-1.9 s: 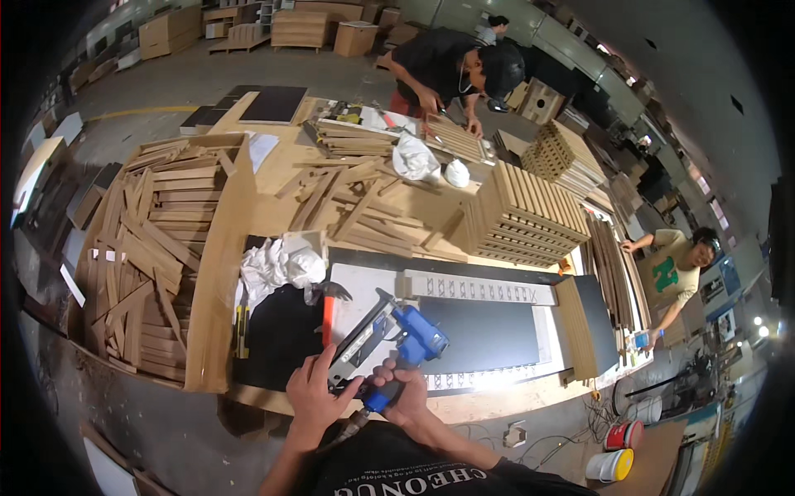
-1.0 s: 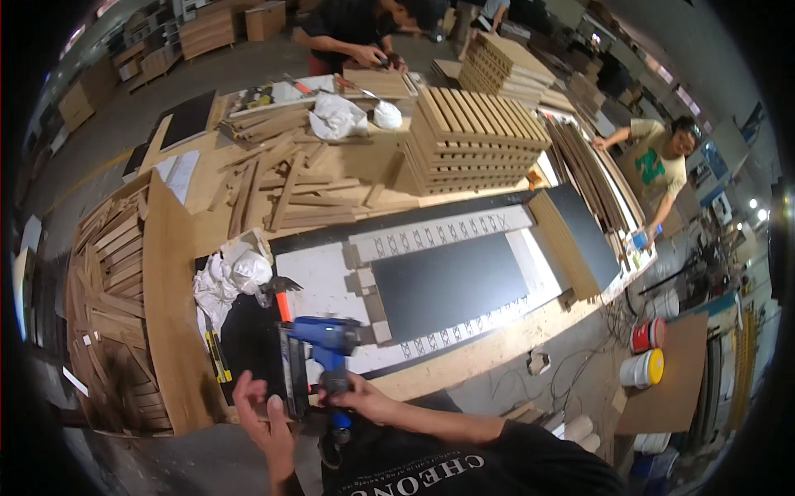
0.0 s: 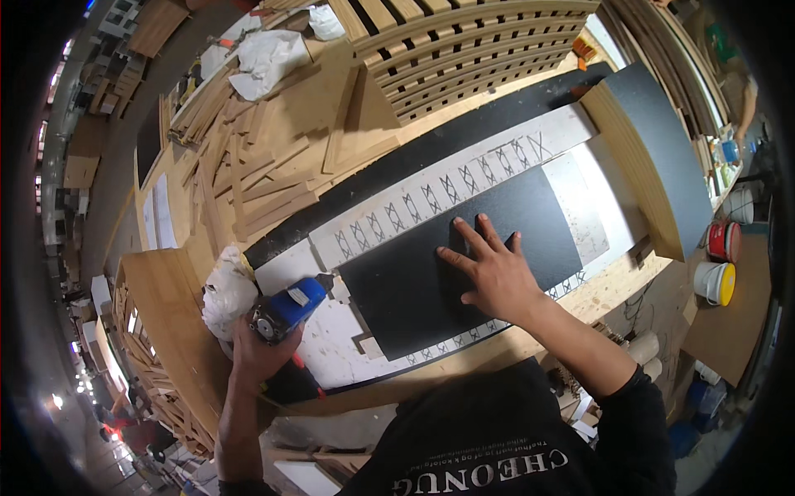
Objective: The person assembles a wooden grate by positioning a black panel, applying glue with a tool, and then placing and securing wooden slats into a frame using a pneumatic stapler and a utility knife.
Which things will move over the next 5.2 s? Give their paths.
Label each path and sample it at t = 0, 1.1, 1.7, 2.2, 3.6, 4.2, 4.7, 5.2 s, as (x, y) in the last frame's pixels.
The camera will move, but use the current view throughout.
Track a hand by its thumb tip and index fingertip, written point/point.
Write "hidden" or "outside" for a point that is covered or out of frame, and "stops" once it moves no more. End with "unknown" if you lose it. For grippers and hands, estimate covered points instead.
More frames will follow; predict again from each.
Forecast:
blue pneumatic stapler: (288, 310) (302, 307) (306, 309) (312, 300) (334, 285) (346, 274) (364, 261) (386, 246)
left hand: (298, 328)/(269, 303) (311, 323)/(287, 309) (315, 328)/(287, 301) (319, 321)/(292, 296) (347, 302)/(315, 283) (361, 292)/(337, 277) (378, 281)/(360, 265) (399, 267)/(387, 251)

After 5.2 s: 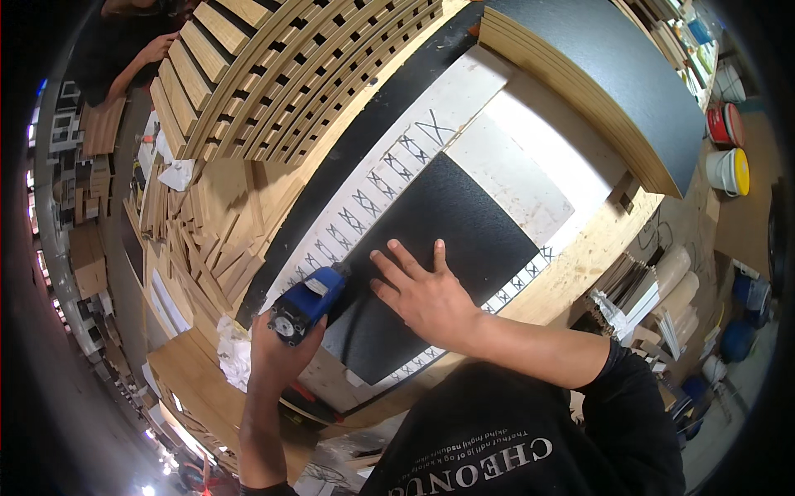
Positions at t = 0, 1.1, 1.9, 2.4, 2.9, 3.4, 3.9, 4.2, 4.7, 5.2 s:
blue pneumatic stapler: (307, 304) (320, 282) (288, 308) (397, 369) (429, 373) (448, 374) (450, 367) (424, 387) (276, 457) (323, 292)
left hand: (324, 320)/(311, 307) (338, 299)/(321, 291) (310, 323)/(303, 309) (333, 426)/(306, 396) (414, 414)/(366, 400) (415, 443)/(367, 432) (336, 405)/(355, 361) (426, 429)/(389, 395) (281, 471)/(232, 448) (334, 328)/(307, 280)
right hand: (404, 303)/(381, 279) (406, 304)/(389, 286) (386, 359)/(363, 310) (404, 424)/(381, 389) (454, 374)/(450, 378) (487, 361)/(479, 373) (466, 376)/(474, 385) (443, 419)/(422, 396) (498, 231)/(491, 197) (493, 206)/(485, 193)

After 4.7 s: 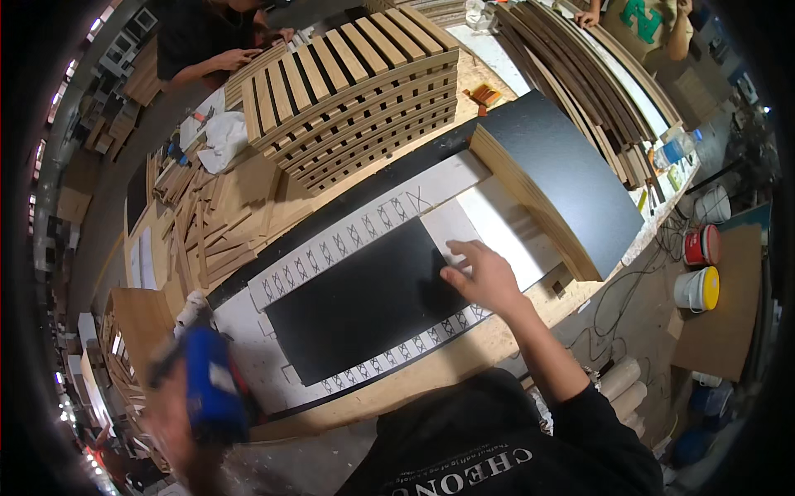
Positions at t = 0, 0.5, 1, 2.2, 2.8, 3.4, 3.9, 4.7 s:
blue pneumatic stapler: (211, 387) (309, 277) (320, 283) (340, 252) (348, 249) (356, 248) (365, 237) (381, 224)
left hand: (207, 403)/(179, 358) (307, 303)/(300, 265) (316, 306)/(302, 268) (342, 274)/(335, 258) (347, 266)/(340, 254) (352, 267)/(345, 250) (365, 258)/(355, 244) (383, 243)/(371, 237)

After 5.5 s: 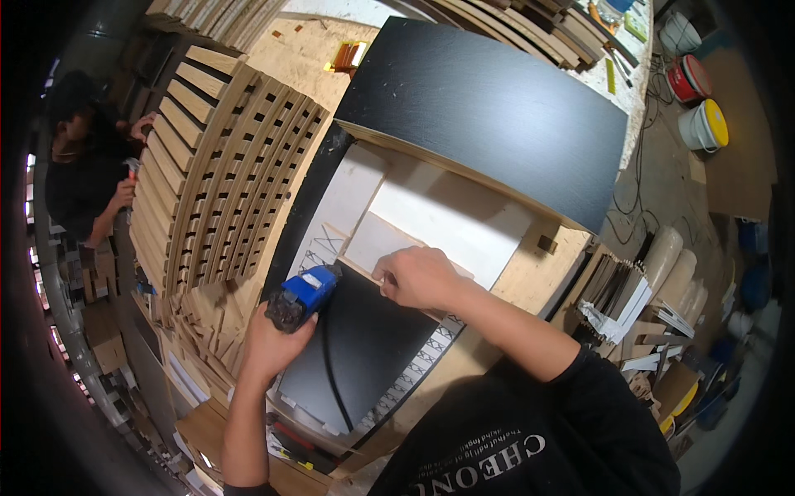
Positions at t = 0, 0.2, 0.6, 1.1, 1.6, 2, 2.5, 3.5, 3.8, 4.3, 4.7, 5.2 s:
blue pneumatic stapler: (303, 296) (299, 337) (300, 468) (329, 466) (322, 450) (319, 449) (316, 448) (319, 443) (319, 444) (320, 444) (322, 438) (322, 435)
left hand: (313, 319)/(303, 313) (315, 359)/(293, 346) (319, 475)/(313, 471) (345, 473)/(339, 469) (333, 455)/(328, 453) (332, 454)/(325, 451) (328, 453)/(323, 448) (331, 448)/(323, 448) (331, 448)/(323, 447) (331, 450)/(323, 448) (335, 445)/(328, 439) (334, 442)/(327, 436)
right hand: (391, 283)/(385, 277) (389, 282)/(385, 271) (384, 364)/(364, 334) (361, 413)/(337, 395) (357, 405)/(330, 389) (360, 404)/(330, 387) (361, 397)/(329, 387) (363, 388)/(331, 384) (363, 388)/(332, 385) (360, 389)/(331, 378) (406, 327)/(411, 290) (420, 306)/(426, 283)

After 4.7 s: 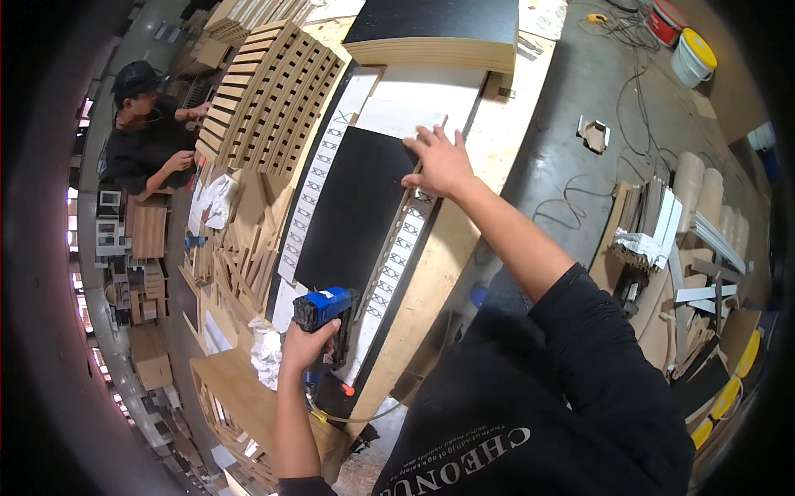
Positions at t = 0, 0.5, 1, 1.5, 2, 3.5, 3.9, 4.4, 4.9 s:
blue pneumatic stapler: (324, 315) (325, 312) (322, 307) (330, 297) (314, 307) (364, 306) (346, 344) (347, 351) (341, 293)
left hand: (337, 323)/(332, 322) (336, 320)/(332, 320) (336, 313)/(332, 314) (342, 305)/(337, 306) (328, 308)/(329, 306) (299, 432)/(305, 389) (335, 404)/(318, 383) (360, 357)/(358, 354) (351, 307)/(329, 290)
right hand: (409, 181)/(409, 146) (417, 157)/(422, 143) (419, 156)/(424, 144) (418, 158)/(424, 146) (390, 207)/(395, 200) (376, 332)/(390, 340) (367, 382)/(361, 364) (432, 192)/(422, 173) (422, 153)/(423, 149)

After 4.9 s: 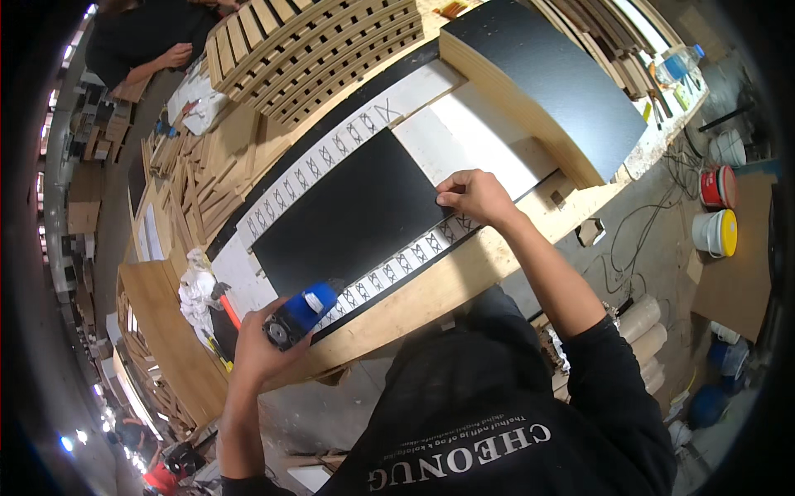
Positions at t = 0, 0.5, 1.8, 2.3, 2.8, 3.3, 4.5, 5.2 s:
blue pneumatic stapler: (299, 316) (285, 357) (280, 325) (280, 314) (291, 305) (295, 296) (308, 287) (320, 278)
left hand: (305, 338)/(288, 306) (296, 373)/(273, 360) (297, 342)/(282, 326) (295, 329)/(282, 318) (305, 319)/(292, 312) (307, 313)/(295, 305) (321, 305)/(309, 291) (331, 294)/(320, 292)
right hand: (443, 200)/(446, 193) (364, 315)/(355, 263) (424, 222)/(435, 194) (427, 201)/(432, 175) (428, 200)/(432, 175) (432, 194)/(432, 173) stops

